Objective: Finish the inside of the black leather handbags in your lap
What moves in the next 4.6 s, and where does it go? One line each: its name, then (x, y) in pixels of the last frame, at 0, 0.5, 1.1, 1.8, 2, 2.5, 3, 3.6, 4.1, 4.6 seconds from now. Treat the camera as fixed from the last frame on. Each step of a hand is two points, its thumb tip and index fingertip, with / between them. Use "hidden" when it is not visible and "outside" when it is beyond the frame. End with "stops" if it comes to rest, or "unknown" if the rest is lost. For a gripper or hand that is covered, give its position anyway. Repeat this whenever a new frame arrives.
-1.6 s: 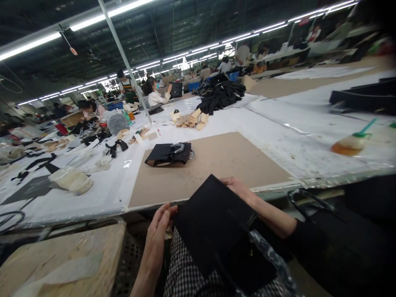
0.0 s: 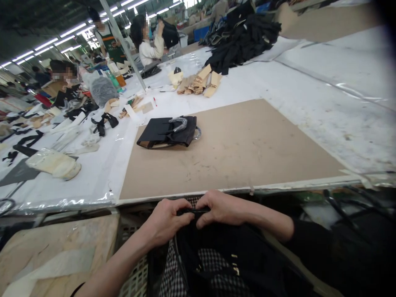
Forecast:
black leather handbag with gold hardware: (229, 254) (228, 256) (235, 282) outside outside outside (184, 289) (192, 288) outside outside
left hand: (192, 215)/(195, 217) (196, 219)/(195, 222) (197, 286)/(181, 216) outside outside outside/(154, 289) (150, 284)/(151, 282) (157, 287)/(165, 285) (156, 296)/(167, 286) outside
right hand: (198, 227)/(202, 223) (201, 221)/(204, 224) (199, 218)/(202, 222) (216, 268)/(208, 265) (210, 266)/(198, 262) (185, 250)/(184, 244) (187, 240)/(191, 240) (190, 240)/(192, 239) (180, 265)/(170, 269) (171, 277)/(179, 283)

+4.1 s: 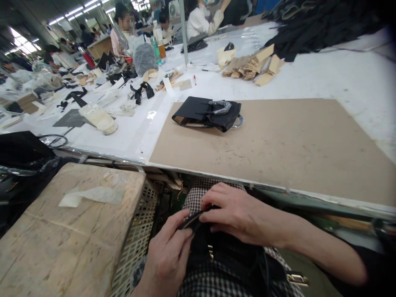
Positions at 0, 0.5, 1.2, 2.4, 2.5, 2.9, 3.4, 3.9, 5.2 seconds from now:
black leather handbag with gold hardware: (222, 249) (218, 258) (216, 257) (219, 263) (220, 264) (221, 267) (220, 266) stops
left hand: (187, 236)/(197, 233) (185, 244)/(195, 244) (180, 235)/(187, 224) (185, 240)/(191, 244) (188, 245)/(192, 250) (188, 245)/(196, 242) (182, 243)/(186, 244) (183, 242)/(182, 240) (190, 234)/(197, 238)
right hand: (214, 222)/(203, 222) (200, 228)/(206, 235) (200, 228)/(203, 234) (202, 233)/(206, 238) (202, 236)/(208, 242) (206, 238)/(208, 243) (198, 235)/(206, 238) (199, 228)/(202, 230) (204, 232)/(202, 237)

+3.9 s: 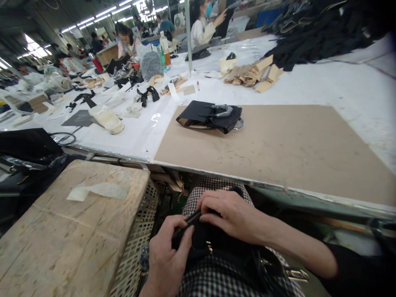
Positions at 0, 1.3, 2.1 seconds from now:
left hand: (188, 229)/(187, 227) (195, 222)/(201, 226) (186, 223)/(188, 228)
right hand: (202, 217)/(206, 219) (208, 221)/(205, 225) (213, 215)/(214, 217)

